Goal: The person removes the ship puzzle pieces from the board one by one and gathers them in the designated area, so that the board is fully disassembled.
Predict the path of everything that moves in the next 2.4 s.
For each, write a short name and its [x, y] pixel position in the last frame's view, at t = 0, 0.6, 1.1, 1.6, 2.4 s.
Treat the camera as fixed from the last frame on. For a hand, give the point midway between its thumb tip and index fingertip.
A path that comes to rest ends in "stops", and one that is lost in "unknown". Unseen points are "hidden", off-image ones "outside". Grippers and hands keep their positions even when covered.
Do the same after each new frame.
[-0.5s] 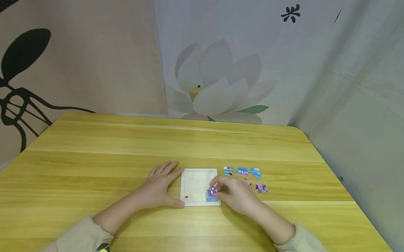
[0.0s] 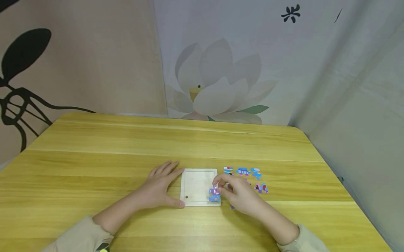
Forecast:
blue and purple puzzle piece: [215, 195] [229, 195] [247, 198] [262, 200] [267, 203]
right hand: [212, 188] [226, 189] [244, 191] [258, 193] [263, 196]

